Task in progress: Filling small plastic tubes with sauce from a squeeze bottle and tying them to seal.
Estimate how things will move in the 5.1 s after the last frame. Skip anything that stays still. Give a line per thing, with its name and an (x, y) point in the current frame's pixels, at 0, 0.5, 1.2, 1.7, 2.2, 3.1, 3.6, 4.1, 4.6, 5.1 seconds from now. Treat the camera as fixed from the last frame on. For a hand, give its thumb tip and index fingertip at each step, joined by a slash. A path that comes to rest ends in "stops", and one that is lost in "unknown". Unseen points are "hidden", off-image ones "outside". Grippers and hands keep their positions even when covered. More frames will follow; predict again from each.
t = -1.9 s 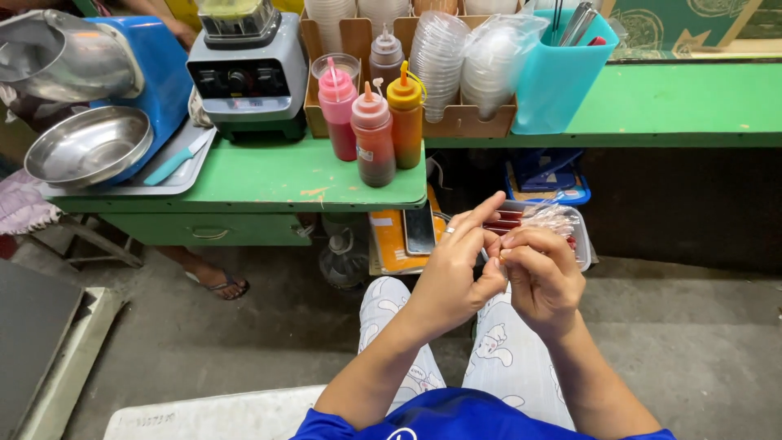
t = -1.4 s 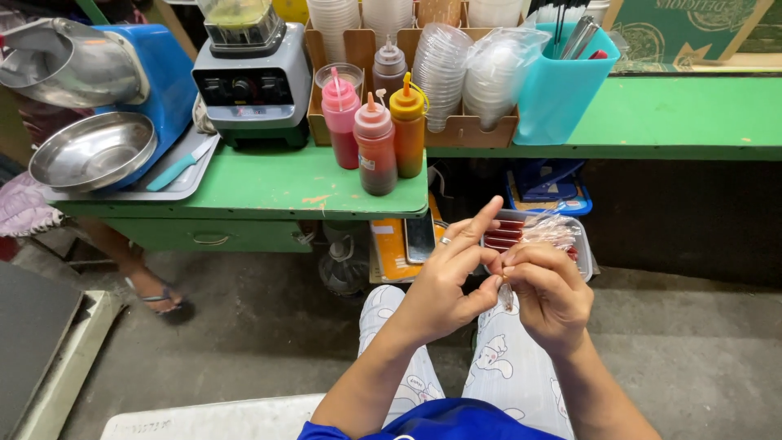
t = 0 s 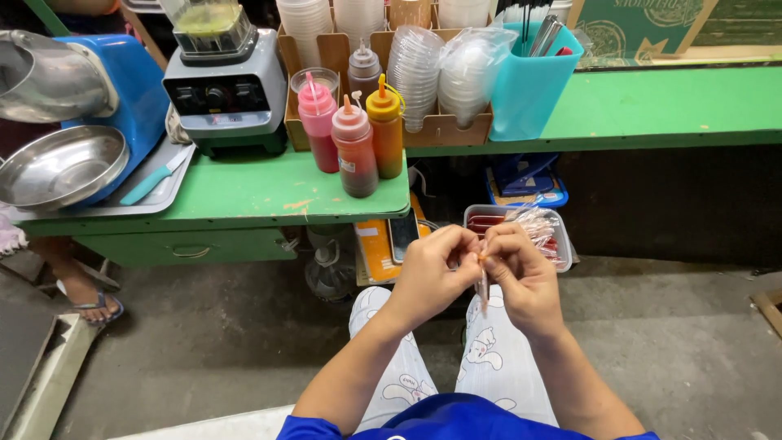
small plastic sauce tube: (483, 284) (488, 292) (480, 303) (483, 307) (481, 306) (436, 257) (446, 275) (445, 270) (513, 238) (506, 244)
left hand: (478, 256)/(475, 257) (482, 263)/(489, 257) (472, 272)/(470, 269) (473, 280)/(472, 272) (470, 279)/(471, 270) (428, 236)/(436, 258) (425, 208)/(438, 234) (432, 221)/(444, 248) (436, 247)/(427, 238) (389, 282)/(386, 280)
right hand: (485, 254)/(484, 257) (494, 262)/(491, 266) (483, 275)/(478, 275) (482, 283)/(482, 284) (477, 282)/(476, 289) (449, 278)/(448, 282) (438, 263)/(443, 262) (450, 279)/(451, 280) (522, 230)/(524, 230) (508, 232)/(510, 230)

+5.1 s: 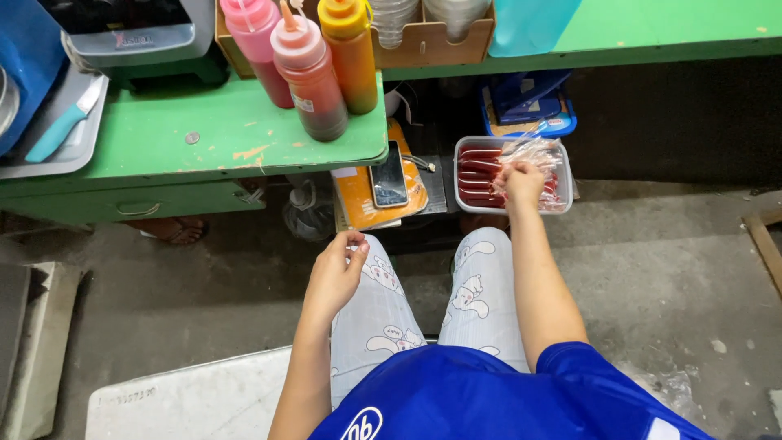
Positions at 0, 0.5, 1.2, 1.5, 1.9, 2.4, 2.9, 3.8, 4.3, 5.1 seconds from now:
green drawer with metal handle: (137, 204) (137, 204) (137, 204) (134, 207) (141, 223) (120, 230) (139, 207) stops
left hand: (366, 244)/(364, 239) (372, 237)/(373, 230) (195, 169)/(210, 165) (136, 224)/(143, 220) (169, 241)/(165, 238) (140, 201)/(131, 203) (198, 204)/(165, 199) (379, 236)/(375, 226) (389, 232)/(380, 223) (379, 235)/(368, 230)
right hand: (505, 165)/(506, 163) (491, 161)/(497, 160) (541, 208)/(546, 200) (526, 217)/(528, 211) (518, 238)/(520, 229) (508, 241)/(509, 233) (530, 239)/(529, 233) (522, 193)/(511, 187) (520, 178)/(514, 174) (525, 174)/(521, 174)

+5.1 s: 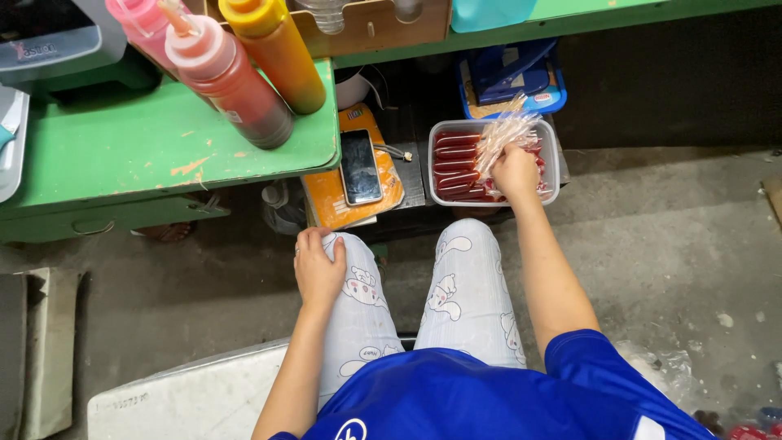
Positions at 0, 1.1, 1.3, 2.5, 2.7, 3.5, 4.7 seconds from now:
small plastic sauce tube: hidden hidden hidden (390, 225) (348, 251) (402, 277) (368, 270)
bundle of empty clear plastic tubes: hidden (490, 168) (473, 191) (468, 211) (474, 198) (466, 218) (466, 218)
left hand: (340, 241)/(329, 235) (455, 213)/(439, 166) (479, 222)/(469, 189) (332, 211)/(345, 229) (295, 240)/(313, 257) (402, 244)/(403, 231) (361, 234)/(366, 264)
right hand: (503, 161)/(500, 160) (531, 151)/(530, 148) (497, 186)/(501, 179) (472, 236)/(496, 227) (507, 197)/(510, 175) (398, 248)/(395, 243) (361, 250)/(363, 259)

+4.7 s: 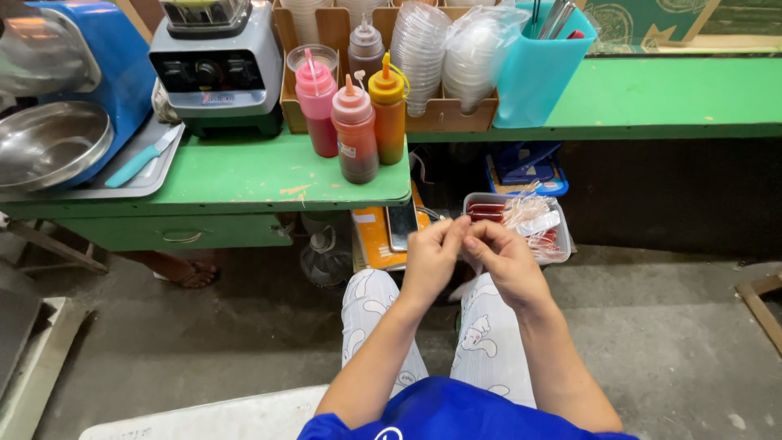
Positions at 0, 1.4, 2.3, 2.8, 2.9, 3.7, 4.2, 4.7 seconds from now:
small plastic sauce tube: (466, 251) (470, 251) (458, 240) (455, 246) (458, 249) (467, 252) (455, 280) (458, 274)
left hand: (468, 218)/(462, 248) (458, 240)/(463, 242) (463, 234)/(463, 230) (444, 226)/(447, 246) (445, 227)/(444, 256) (470, 233)/(465, 258) (465, 221)/(449, 243) (406, 198)/(436, 249)
right hand: (461, 235)/(460, 245) (486, 226)/(484, 257) (462, 242)/(456, 260) (465, 244)/(460, 254) (466, 243)/(463, 254) (468, 242)/(456, 216) (461, 238)/(456, 229) (465, 220)/(460, 235)

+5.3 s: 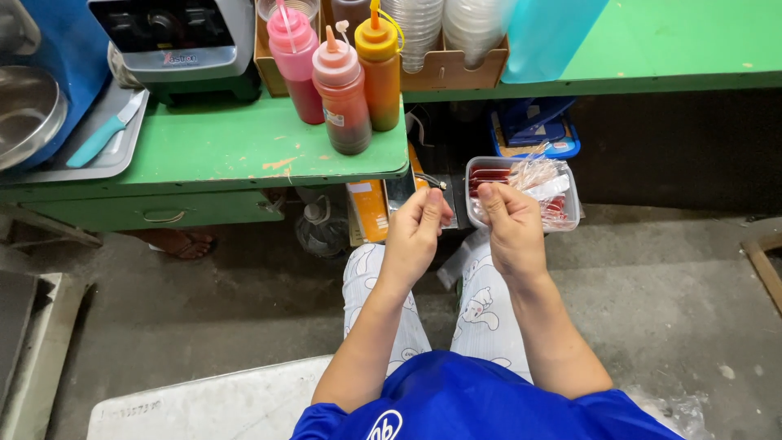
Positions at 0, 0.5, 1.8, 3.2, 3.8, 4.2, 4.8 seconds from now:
red sauce squeeze bottle: (342, 99) (342, 99) (342, 99) (342, 99) (339, 93) (357, 157) (520, 175)
small plastic sauce tube: (459, 257) (472, 253) (460, 227) (428, 225) (323, 248) (310, 270) (410, 280)
left hand: (433, 188)/(449, 218) (444, 196)/(454, 214) (466, 211)/(464, 205) (451, 197)/(443, 194) (313, 229)/(310, 225) (321, 249)/(313, 248) (427, 271)/(420, 274)
right hand: (485, 182)/(481, 213) (477, 189)/(475, 215) (465, 212)/(464, 204) (437, 218)/(444, 188) (375, 104)/(308, 117) (391, 135)/(359, 144) (548, 170)/(513, 136)

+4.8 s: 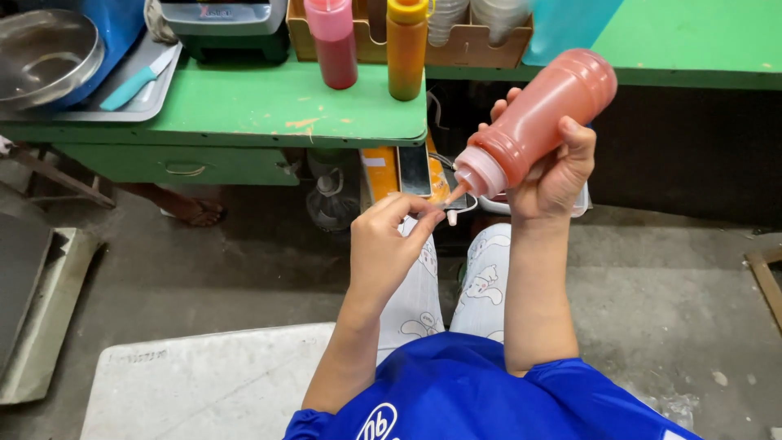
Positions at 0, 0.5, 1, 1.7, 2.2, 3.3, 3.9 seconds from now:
red sauce squeeze bottle: (538, 121) (526, 130) (524, 116) (554, 60) (557, 63) (554, 45) (560, 45)
small plastic sauce tube: (425, 220) (426, 239) (436, 239) (467, 211) (469, 208) (472, 217) (475, 213)
left hand: (441, 213)/(435, 215) (439, 225)/(436, 224) (454, 202)/(458, 215) (480, 181)/(497, 188) (486, 179)/(498, 193) (491, 154)/(510, 167) (494, 153)/(511, 166)
right hand: (564, 121)/(533, 94) (547, 129)/(520, 97) (546, 116)/(502, 81) (554, 53)/(522, 28) (566, 41)/(533, 23) (583, 1)/(544, 0) (594, 2)/(550, 1)

